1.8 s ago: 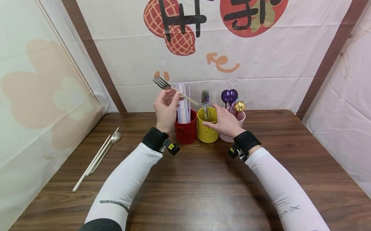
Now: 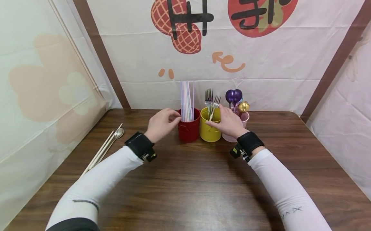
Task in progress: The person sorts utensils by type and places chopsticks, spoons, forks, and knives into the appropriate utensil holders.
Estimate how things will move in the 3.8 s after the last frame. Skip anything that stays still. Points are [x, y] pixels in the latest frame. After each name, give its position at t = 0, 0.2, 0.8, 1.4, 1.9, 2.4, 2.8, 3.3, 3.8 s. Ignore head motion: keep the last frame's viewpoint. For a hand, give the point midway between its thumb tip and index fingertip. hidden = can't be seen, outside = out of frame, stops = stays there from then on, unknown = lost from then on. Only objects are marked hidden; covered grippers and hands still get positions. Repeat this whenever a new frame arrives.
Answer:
silver spoon: [109, 147] [109, 147] [109, 147] [109, 147] [122, 142] [129, 133] [136, 116] [151, 101] [175, 87]
left hand: [173, 117] [153, 117] [112, 124] [105, 145] [107, 145] [114, 136] [123, 122] [140, 104] [166, 89]
right hand: [205, 113] [205, 113] [206, 113] [205, 113] [206, 112] [206, 112] [207, 112] [228, 100] [236, 109]

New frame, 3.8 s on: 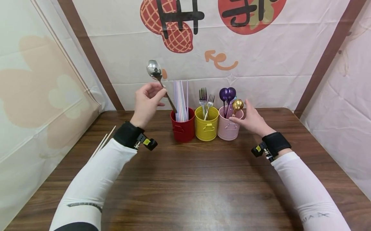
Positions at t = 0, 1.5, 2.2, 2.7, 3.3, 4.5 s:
silver spoon: [163, 87] [230, 108] [234, 111] stops
left hand: [157, 89] [220, 109] [217, 110] [189, 120] [122, 133] [96, 154]
right hand: [230, 108] [231, 113] [231, 113] [230, 113] [232, 111] [181, 110]

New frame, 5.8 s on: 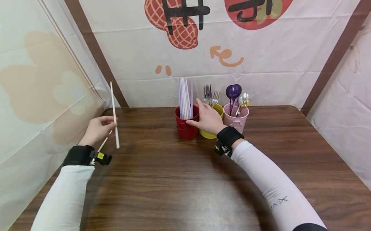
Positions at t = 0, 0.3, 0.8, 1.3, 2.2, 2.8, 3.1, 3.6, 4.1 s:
cream chopstick: [115, 116] [116, 96] [131, 76] [162, 89] [178, 102] stops
left hand: [110, 122] [118, 106] [137, 86] [162, 98] [172, 112] [140, 116] [114, 121] [94, 150] unknown

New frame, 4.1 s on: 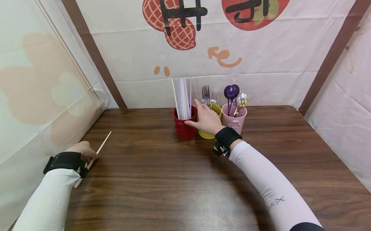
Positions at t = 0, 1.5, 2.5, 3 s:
cream chopstick: hidden [139, 74] [169, 93] [174, 102]

